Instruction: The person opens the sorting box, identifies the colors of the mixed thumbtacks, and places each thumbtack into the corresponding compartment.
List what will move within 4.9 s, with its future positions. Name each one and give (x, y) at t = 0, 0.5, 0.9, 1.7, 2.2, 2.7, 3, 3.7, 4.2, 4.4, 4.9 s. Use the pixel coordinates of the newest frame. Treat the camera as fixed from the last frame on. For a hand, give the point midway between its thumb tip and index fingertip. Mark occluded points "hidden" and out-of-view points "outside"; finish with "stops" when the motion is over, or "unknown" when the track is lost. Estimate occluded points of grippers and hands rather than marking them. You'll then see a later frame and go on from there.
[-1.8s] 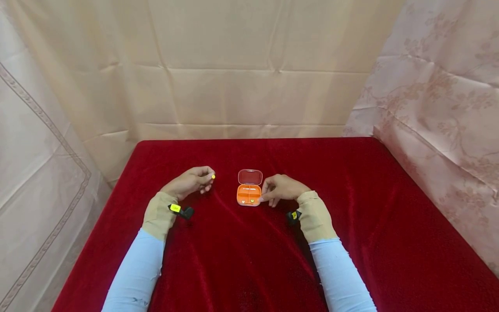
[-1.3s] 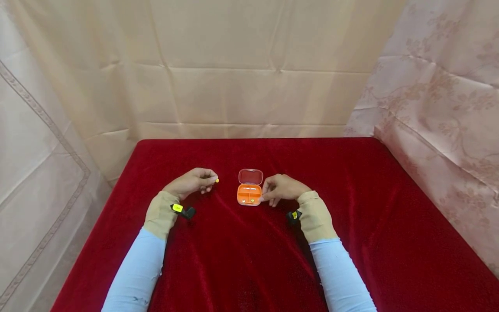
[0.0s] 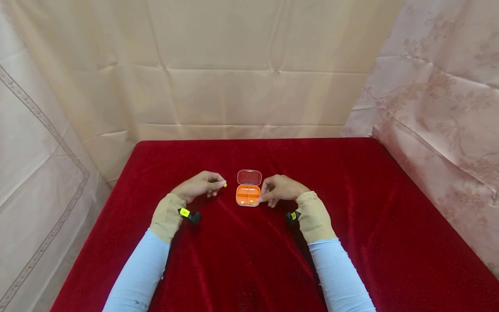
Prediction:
yellow thumbtack: (225, 185) (227, 185) (231, 186) (236, 186) (238, 187) hidden hidden hidden hidden hidden hidden
left hand: (226, 185) (228, 185) (231, 186) (237, 186) (240, 187) (244, 187) (246, 185) (251, 187) (252, 188) (252, 189) (227, 173)

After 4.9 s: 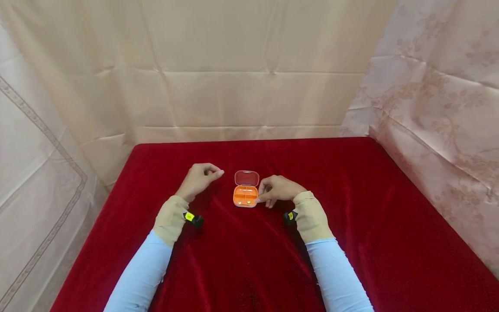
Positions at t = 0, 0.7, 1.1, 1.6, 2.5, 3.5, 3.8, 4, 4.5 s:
left hand: (223, 174) (210, 175) stops

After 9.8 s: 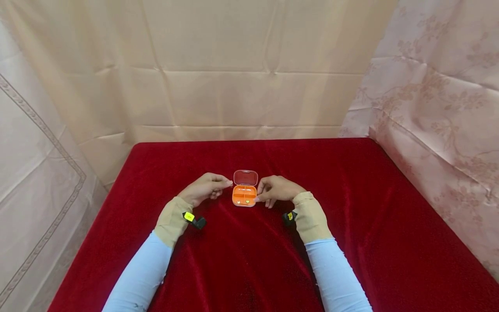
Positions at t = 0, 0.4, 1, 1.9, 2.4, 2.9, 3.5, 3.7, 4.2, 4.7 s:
left hand: (232, 185) (233, 184) (235, 185) (238, 186) (238, 188) (239, 188) (235, 193) stops

